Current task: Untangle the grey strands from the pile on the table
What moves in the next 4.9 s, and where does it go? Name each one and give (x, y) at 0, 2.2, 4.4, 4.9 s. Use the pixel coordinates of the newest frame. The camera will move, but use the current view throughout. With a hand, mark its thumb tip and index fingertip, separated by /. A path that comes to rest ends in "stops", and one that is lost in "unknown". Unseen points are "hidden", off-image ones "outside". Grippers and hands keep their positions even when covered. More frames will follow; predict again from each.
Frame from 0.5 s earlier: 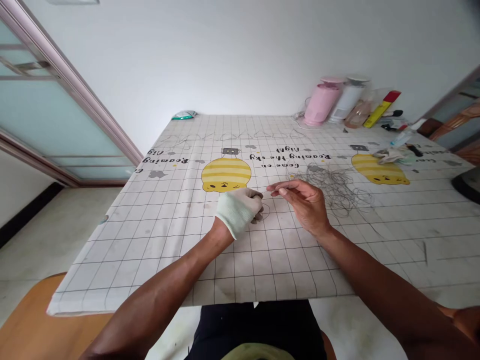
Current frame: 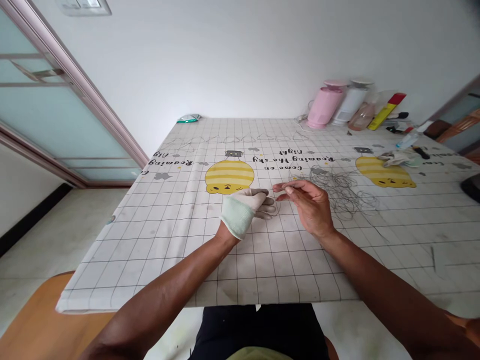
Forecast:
thin grey strand: (273, 200) (283, 200) (271, 199) (275, 191)
left hand: (268, 196)/(270, 193) (282, 214)/(268, 212) (259, 200)/(267, 200) (264, 190)/(260, 177)
right hand: (288, 188)/(284, 188) (288, 183)/(290, 185) (275, 202)/(274, 203) (283, 193)/(283, 192)

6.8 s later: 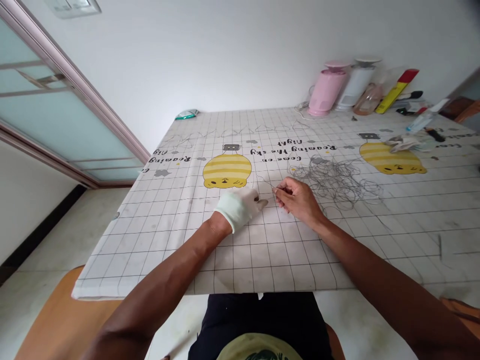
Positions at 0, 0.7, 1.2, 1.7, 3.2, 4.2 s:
thin grey strand: (271, 197) (263, 193) (263, 196) (263, 195) (266, 182) (263, 187)
left hand: (263, 201)/(257, 201) (253, 184)/(257, 183) (255, 195)/(255, 196) (252, 196)/(255, 205) (255, 189)/(259, 182) (254, 180)/(257, 183)
right hand: (272, 189)/(278, 195) (270, 198)/(273, 203) (272, 197)/(277, 203) (269, 200)/(275, 207) (277, 183)/(278, 190) (270, 192)/(272, 198)

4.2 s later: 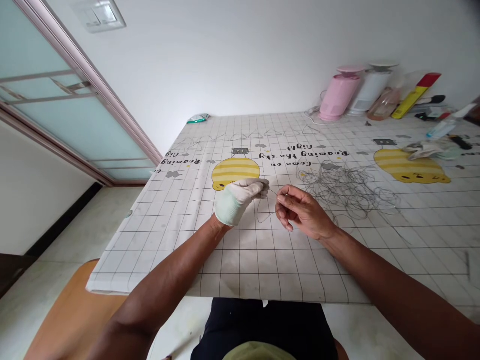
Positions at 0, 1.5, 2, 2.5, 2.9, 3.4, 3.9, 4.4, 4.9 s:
left hand: (264, 184)/(266, 188) (274, 198)/(271, 207) (278, 199)/(273, 207) (268, 188)/(264, 198) (268, 186)/(264, 197) (265, 184)/(264, 190) (268, 199)/(274, 196) (260, 189)/(265, 187) (279, 203)/(276, 200)
right hand: (280, 197)/(282, 203) (284, 190)/(280, 191) (285, 191)/(282, 194) (289, 189)/(281, 186) (289, 189)/(278, 189) (288, 190)/(279, 190) (279, 199)/(270, 198) (283, 193)/(276, 194) (280, 193)/(277, 195)

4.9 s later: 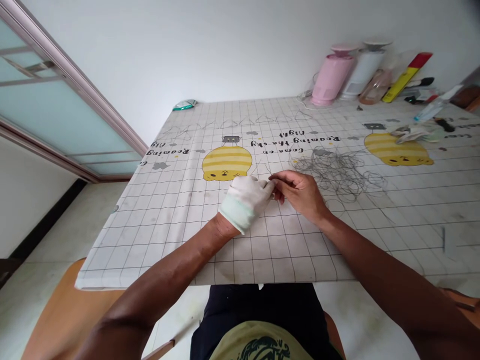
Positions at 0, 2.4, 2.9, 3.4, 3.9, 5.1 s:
thin grey strand: (270, 180) (260, 175) (248, 155) (211, 141) (217, 135) hidden
left hand: (272, 190)/(268, 188) (236, 171)/(245, 172) (261, 187)/(260, 195) (267, 196)/(268, 195) (266, 192)/(265, 198) (249, 178)/(248, 190)
right hand: (272, 180)/(269, 182) (278, 175)/(276, 177) (245, 144)/(250, 148) (208, 132)/(210, 131) (217, 132)/(218, 135) (299, 181)/(280, 175)

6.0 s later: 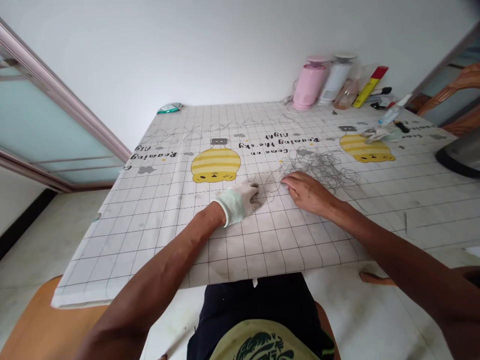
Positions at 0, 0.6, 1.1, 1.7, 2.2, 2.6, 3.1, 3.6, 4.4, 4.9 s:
thin grey strand: (273, 187) (271, 194) (279, 187) (256, 183) (258, 184) (255, 185) (252, 180) (249, 178) (251, 180) (253, 181)
left hand: (261, 203)/(259, 199) (259, 204)/(258, 200) (247, 182)/(249, 179) (244, 177)/(250, 178) (250, 186)/(255, 192) (247, 184)/(251, 192) (242, 180)/(248, 183) (240, 178)/(244, 185) (242, 174)/(248, 174) (242, 180)/(244, 183)
right hand: (288, 186)/(280, 189) (277, 194)/(281, 199) (285, 185)/(289, 192) (261, 180)/(264, 185) (264, 171)/(258, 172) (262, 171)/(256, 173) (264, 170)/(254, 174) (261, 174)/(249, 172) (256, 179)/(256, 188) (258, 176)/(262, 186)

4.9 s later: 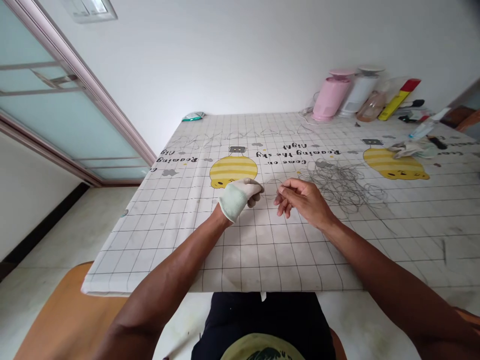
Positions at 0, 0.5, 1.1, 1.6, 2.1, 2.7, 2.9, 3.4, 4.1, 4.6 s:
thin grey strand: (271, 191) (275, 193) (282, 196) (282, 185) (268, 195) (269, 193) (269, 192) (268, 193) (275, 189) (271, 195)
left hand: (260, 190)/(262, 192) (268, 193)/(267, 196) (271, 191)/(268, 194) (269, 182)/(269, 180) (264, 191)/(265, 194) (263, 196)/(268, 192) (262, 199)/(269, 195) (260, 196)/(264, 197) (268, 188)/(270, 189) (268, 195)/(271, 198)
right hand: (277, 187)/(280, 197) (281, 184)/(283, 194) (295, 178)/(295, 184) (289, 181)/(289, 187) (273, 195)/(273, 196) (275, 193)/(273, 199) (276, 191)/(272, 196) (275, 192)/(272, 195) (283, 190)/(280, 191) (278, 197)/(272, 199)

